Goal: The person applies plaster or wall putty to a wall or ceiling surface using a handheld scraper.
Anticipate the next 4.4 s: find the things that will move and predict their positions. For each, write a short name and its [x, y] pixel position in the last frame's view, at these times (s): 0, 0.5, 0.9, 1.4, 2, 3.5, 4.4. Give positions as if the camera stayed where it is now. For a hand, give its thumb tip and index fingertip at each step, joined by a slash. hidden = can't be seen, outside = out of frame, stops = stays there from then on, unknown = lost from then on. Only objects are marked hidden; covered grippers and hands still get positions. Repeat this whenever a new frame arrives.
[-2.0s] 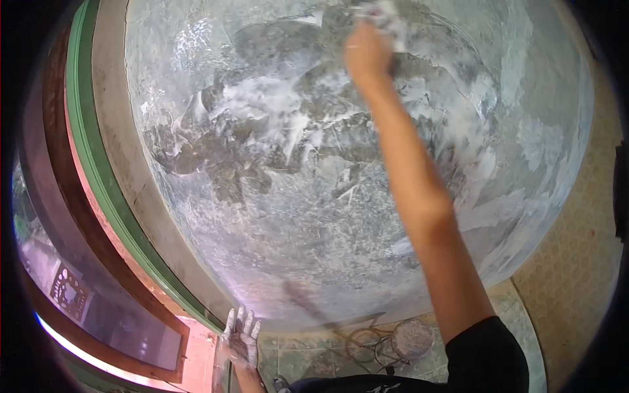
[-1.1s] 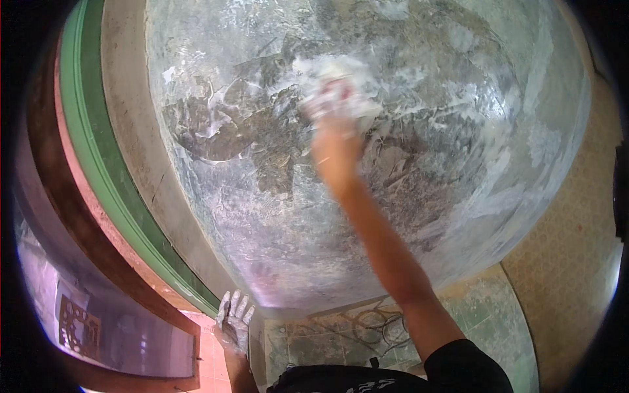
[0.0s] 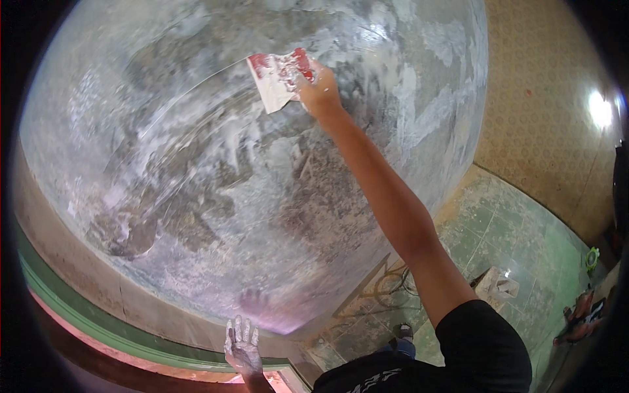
red plaster scraper: [279, 77] [376, 63] [412, 68] [357, 56] [288, 61] [161, 188] [316, 68]
left hand: [225, 341]/[230, 320] [276, 307]/[277, 286] [313, 285]/[311, 264] [309, 314]/[301, 292] [290, 348]/[282, 325] [227, 384]/[226, 365] [272, 336]/[269, 314]
right hand: [292, 72]/[296, 64] [384, 63]/[382, 56] [414, 71]/[410, 67] [348, 72]/[352, 54] [279, 85]/[282, 63] [195, 191]/[186, 198] [348, 74]/[334, 82]

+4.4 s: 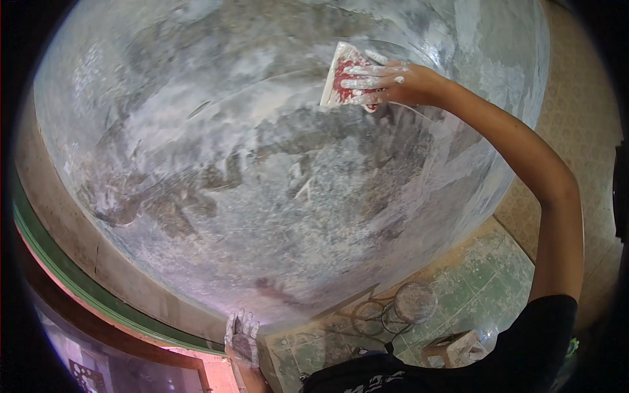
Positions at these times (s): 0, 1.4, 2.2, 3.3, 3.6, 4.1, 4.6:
red plaster scraper: [352, 79] [419, 86] [400, 90] [442, 139] [408, 115] [366, 142] [460, 62]
left hand: [225, 336]/[232, 313] [262, 321]/[262, 296] [273, 312]/[278, 289] [283, 321]/[284, 296] [279, 324]/[281, 301] [276, 334]/[276, 310] [272, 327]/[272, 301]
right hand: [387, 96]/[368, 101] [429, 110]/[417, 108] [410, 113]/[397, 105] [436, 157]/[440, 138] [396, 138]/[411, 114] [378, 144]/[359, 141] [455, 66]/[457, 58]

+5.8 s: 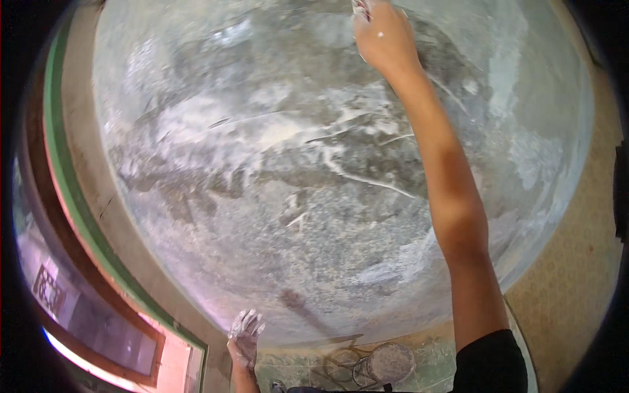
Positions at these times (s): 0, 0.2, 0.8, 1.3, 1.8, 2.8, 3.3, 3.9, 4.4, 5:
red plaster scraper: [363, 10] [375, 34] [404, 114] [469, 111] [357, 56] [392, 110] [201, 171] [385, 150] [189, 177] [391, 181]
left hand: [232, 331]/[244, 311] [229, 341]/[238, 321] [214, 357]/[224, 336] [224, 335]/[239, 317] [188, 329]/[200, 319] [159, 315]/[176, 307] [158, 319]/[173, 309] stops
right hand: [359, 15]/[363, 18] [238, 48]/[238, 46] [415, 113]/[404, 110] [475, 114]/[472, 111] [351, 61]/[360, 62] [386, 112]/[400, 111] [212, 193]/[214, 185] [376, 156]/[390, 140] [206, 192]/[196, 173] [382, 182]/[398, 175]

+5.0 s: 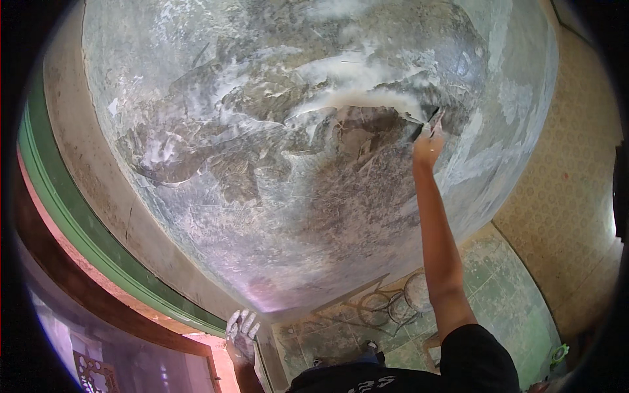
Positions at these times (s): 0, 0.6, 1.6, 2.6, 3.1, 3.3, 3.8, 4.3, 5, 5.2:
red plaster scraper: [433, 122] [201, 129] [431, 148] [451, 85] [452, 104] [432, 119] [451, 142] [423, 90] [255, 150] [274, 222]
left hand: [229, 333]/[237, 312] [225, 340]/[232, 319] [279, 309]/[283, 291] [332, 287]/[328, 272] [333, 283]/[328, 269] [331, 286]/[326, 271] [321, 288]/[320, 274] [286, 297]/[287, 283] [245, 300]/[248, 289] [259, 306]/[263, 296]
right hand: [429, 123]/[436, 117] [232, 153]/[224, 124] [440, 159]/[438, 151] [454, 109]/[451, 101] [453, 116]/[453, 104] [438, 135]/[436, 120] [457, 151]/[457, 142] [406, 99]/[417, 86] [254, 179]/[260, 146] [287, 226]/[281, 217]

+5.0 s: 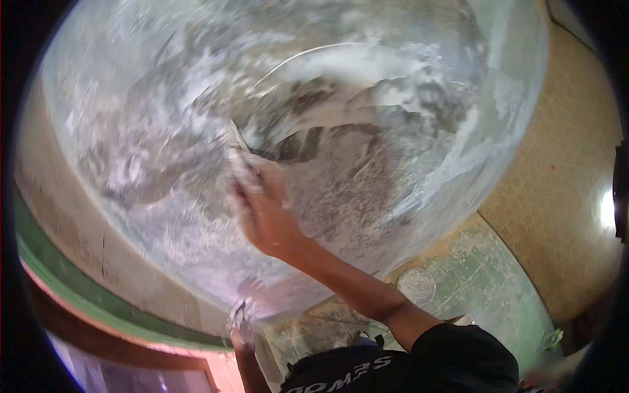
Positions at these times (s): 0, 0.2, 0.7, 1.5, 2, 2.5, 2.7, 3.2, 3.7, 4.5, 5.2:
red plaster scraper: [243, 157] [267, 235] [255, 280] [253, 282] [201, 267] [226, 106] [296, 95] [235, 114] [358, 104] [337, 100] [371, 98]
left hand: [239, 314]/[241, 301] [255, 320]/[258, 308] [266, 315]/[261, 303] [254, 299]/[247, 286] [204, 280]/[191, 263] [247, 137]/[235, 102] [326, 132]/[324, 100] [262, 143]/[248, 100] [358, 135]/[367, 86] [337, 138]/[356, 88] [364, 150]/[380, 107]
right hand: [244, 192]/[249, 153] [282, 240]/[274, 228] [279, 284]/[265, 280] [280, 289]/[273, 284] [286, 288]/[275, 281] [400, 263]/[391, 260] [415, 256]/[408, 251] [432, 251]/[426, 247] [428, 253]/[423, 248] [435, 253]/[430, 246] [432, 250]/[427, 243]

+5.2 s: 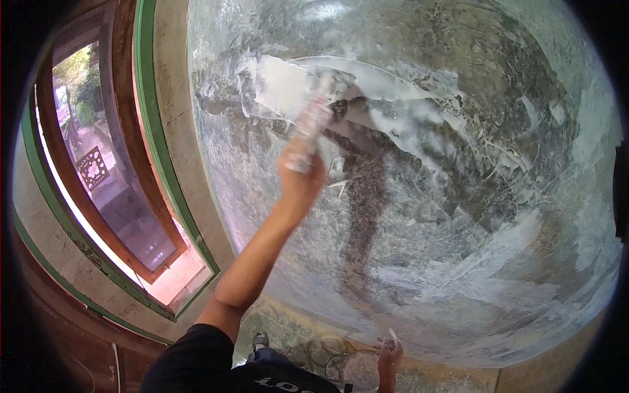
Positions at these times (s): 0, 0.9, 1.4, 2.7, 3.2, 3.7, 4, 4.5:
red plaster scraper: [317, 101] [361, 112] [314, 90] [387, 105] [230, 89] [233, 91] [238, 90] [247, 93]
left hand: [304, 145]/[313, 108] [355, 155]/[368, 113] [338, 125]/[342, 92] [376, 154]/[404, 113] [234, 101]/[228, 78] [233, 103]/[228, 84] [239, 102]/[234, 85] [247, 106]/[244, 88]
right hand: [386, 342]/[391, 332] [394, 345]/[398, 335] [394, 348]/[399, 339] [398, 348]/[403, 340] [401, 356]/[406, 348] [400, 348]/[406, 340] stops

